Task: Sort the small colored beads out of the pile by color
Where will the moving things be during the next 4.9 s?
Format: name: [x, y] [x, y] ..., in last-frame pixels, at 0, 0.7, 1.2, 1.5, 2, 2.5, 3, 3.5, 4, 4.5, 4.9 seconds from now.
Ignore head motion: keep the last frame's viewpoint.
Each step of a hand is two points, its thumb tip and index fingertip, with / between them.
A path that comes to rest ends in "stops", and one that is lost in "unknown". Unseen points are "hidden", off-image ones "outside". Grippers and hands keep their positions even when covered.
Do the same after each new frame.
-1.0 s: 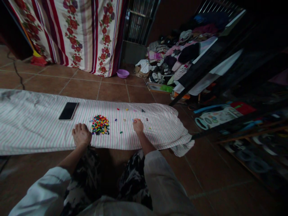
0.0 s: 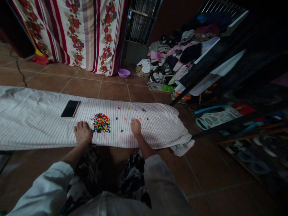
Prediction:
coral orange bead: hidden hidden hidden hidden hidden [108, 119] [117, 118] [140, 119] stops
right hand: [133, 123]/[130, 121] [112, 124]/[109, 123] [109, 121]/[106, 121] [109, 121]/[106, 121] [109, 122]/[106, 121] [109, 122]/[108, 121] [118, 119]/[117, 119] [142, 120]/[141, 118] [142, 120]/[140, 118] [141, 120]/[140, 118] [135, 123]/[132, 120]

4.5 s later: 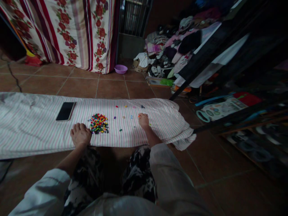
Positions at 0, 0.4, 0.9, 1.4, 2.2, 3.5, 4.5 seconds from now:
yellow bead: hidden hidden hidden hidden hidden [116, 124] [127, 107]
left hand: [86, 129]/[84, 125] [86, 129]/[84, 125] [86, 130]/[83, 125] [95, 138]/[88, 130] [97, 140]/[89, 130] stops
right hand: [141, 118]/[139, 115] [134, 121]/[131, 118] [110, 132]/[107, 129] [107, 132]/[107, 127] [103, 132]/[101, 129] [117, 125]/[114, 122] [129, 109]/[127, 108]

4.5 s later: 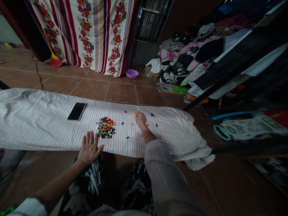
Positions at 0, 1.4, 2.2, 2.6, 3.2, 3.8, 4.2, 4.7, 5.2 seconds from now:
left hand: [103, 146]/[96, 134] [100, 144]/[96, 134] [102, 144]/[96, 133] [102, 144]/[96, 134] [102, 145]/[96, 133] [102, 145]/[96, 134] [102, 145]/[96, 134] [97, 141]/[96, 134] [94, 130]/[93, 129]
right hand: [137, 116]/[136, 115] [93, 158]/[89, 154] [111, 133]/[109, 131] [109, 133]/[107, 131] [111, 133]/[108, 130] [110, 133]/[108, 132] [110, 132]/[107, 132] [111, 133]/[109, 133] [114, 132]/[110, 130]

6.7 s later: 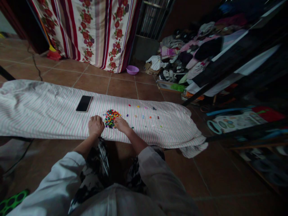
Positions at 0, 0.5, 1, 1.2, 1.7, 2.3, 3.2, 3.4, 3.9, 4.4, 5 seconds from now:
white bead: hidden [115, 120] [131, 121] [144, 122] [154, 126] stops
right hand: [116, 124]/[114, 124] [116, 122]/[114, 122] [132, 123]/[130, 121] [145, 124]/[144, 121] [155, 128]/[154, 125] [154, 129]/[151, 126] [154, 128]/[153, 125] [151, 128]/[149, 126] [130, 128]/[126, 126] [118, 126]/[115, 124] [117, 124]/[116, 124]

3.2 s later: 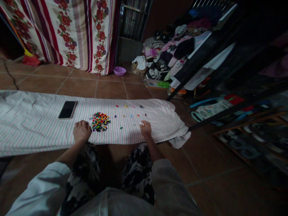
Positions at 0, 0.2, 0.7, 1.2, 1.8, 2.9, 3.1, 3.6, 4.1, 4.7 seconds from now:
lime green bead: hidden hidden hidden hidden hidden [103, 124] [106, 125] [133, 123] [149, 124] [149, 124]
right hand: [142, 125]/[141, 123] [139, 125]/[137, 123] [118, 129]/[114, 127] [106, 128]/[103, 126] [105, 126]/[104, 126] [105, 125]/[103, 125] [108, 126]/[106, 125] [133, 123]/[132, 122] [152, 125]/[150, 124] [150, 126]/[149, 123]

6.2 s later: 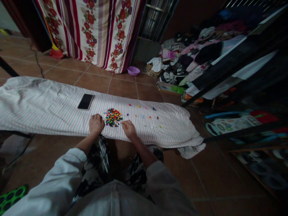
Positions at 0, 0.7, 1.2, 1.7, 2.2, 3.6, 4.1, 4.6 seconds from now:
lime green bead: hidden hidden hidden hidden [112, 120] [160, 128] stops
right hand: [123, 125]/[121, 124] [111, 123]/[110, 123] [111, 123]/[109, 122] [110, 123]/[109, 122] [112, 121]/[111, 120] [161, 129]/[160, 128] unknown

